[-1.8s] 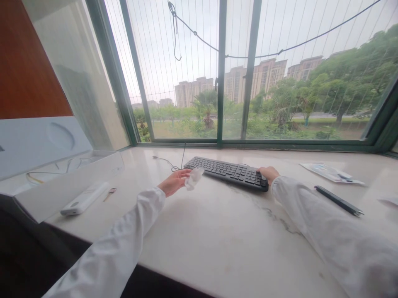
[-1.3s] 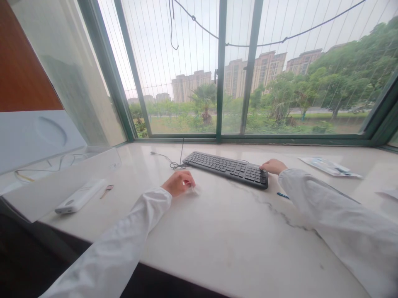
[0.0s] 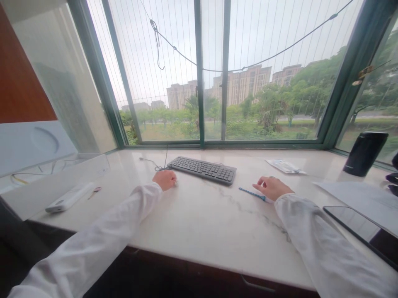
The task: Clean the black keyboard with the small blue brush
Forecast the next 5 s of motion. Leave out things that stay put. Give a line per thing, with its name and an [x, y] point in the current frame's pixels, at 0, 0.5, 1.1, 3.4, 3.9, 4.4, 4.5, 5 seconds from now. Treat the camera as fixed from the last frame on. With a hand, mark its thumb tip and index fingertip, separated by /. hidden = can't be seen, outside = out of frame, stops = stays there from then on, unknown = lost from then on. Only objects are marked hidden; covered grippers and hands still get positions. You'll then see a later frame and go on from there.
black wired keyboard: [202, 170] [202, 170] [204, 170] [193, 200] stops
small blue brush: [252, 194] [254, 195] [241, 179] hidden hidden [211, 187] [187, 194] [161, 199]
crumpled white wipe: [176, 183] [155, 179] [131, 173] hidden hidden hidden hidden hidden
left hand: [175, 182]/[174, 184] [148, 169]/[146, 166] [172, 160]/[168, 158] [152, 175]/[143, 186] [154, 165]/[150, 172] [155, 170]/[152, 178] stops
right hand: [254, 187]/[259, 188] [255, 195]/[258, 196] [236, 175]/[234, 177] unknown

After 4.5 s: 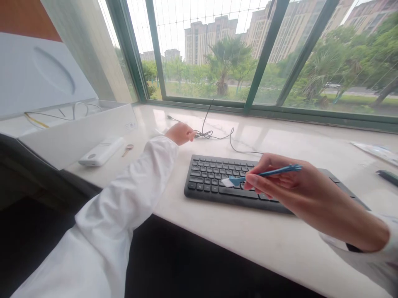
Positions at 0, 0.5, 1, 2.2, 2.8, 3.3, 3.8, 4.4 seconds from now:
small blue brush: [261, 175] [206, 172] [221, 179] [197, 165] [200, 166] [207, 172] [219, 173] [235, 176]
right hand: [248, 179]/[254, 184] [198, 175]/[202, 178] [216, 180]/[221, 185] [194, 171]/[198, 177] [195, 173]/[198, 176] [200, 176]/[207, 178] [212, 181]/[219, 181] [227, 182]/[237, 185]

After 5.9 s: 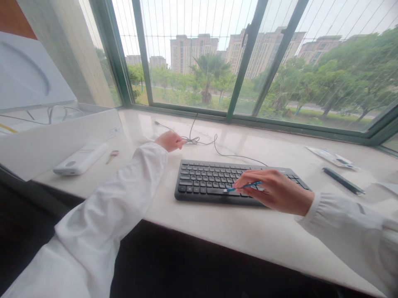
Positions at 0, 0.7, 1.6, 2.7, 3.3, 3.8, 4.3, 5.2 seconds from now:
small blue brush: [243, 187] [187, 167] [193, 174] [194, 173] [190, 168] [195, 174] [201, 175] [218, 176]
right hand: [240, 190]/[237, 193] [180, 172]/[185, 175] [189, 178]/[192, 181] [191, 177]/[192, 179] [186, 173]/[188, 177] [192, 177]/[194, 182] [199, 179]/[200, 182] [215, 179]/[216, 183]

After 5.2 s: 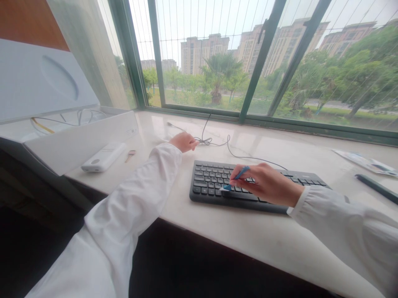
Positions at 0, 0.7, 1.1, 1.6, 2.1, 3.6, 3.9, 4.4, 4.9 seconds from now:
small blue brush: [236, 179] [257, 180] [268, 182] [271, 182] [274, 183] [312, 186] [320, 188] [338, 189] [363, 190]
right hand: [232, 182]/[233, 186] [253, 185]/[253, 188] [264, 186]/[265, 190] [267, 185]/[265, 189] [272, 186]/[270, 191] [309, 190]/[307, 194] [316, 191]/[314, 194] [333, 193]/[330, 197] [355, 196]/[352, 199]

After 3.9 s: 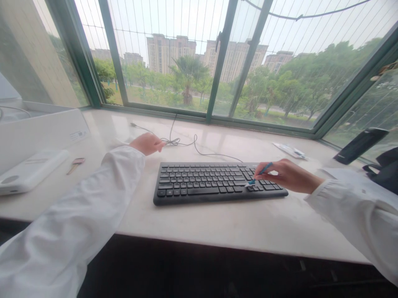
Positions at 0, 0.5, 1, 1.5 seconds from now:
small blue brush: [260, 174] [270, 173] [284, 171] [286, 172]
right hand: [257, 177]/[257, 179] [267, 177]/[267, 180] [280, 176]/[280, 179] [284, 175]/[283, 179]

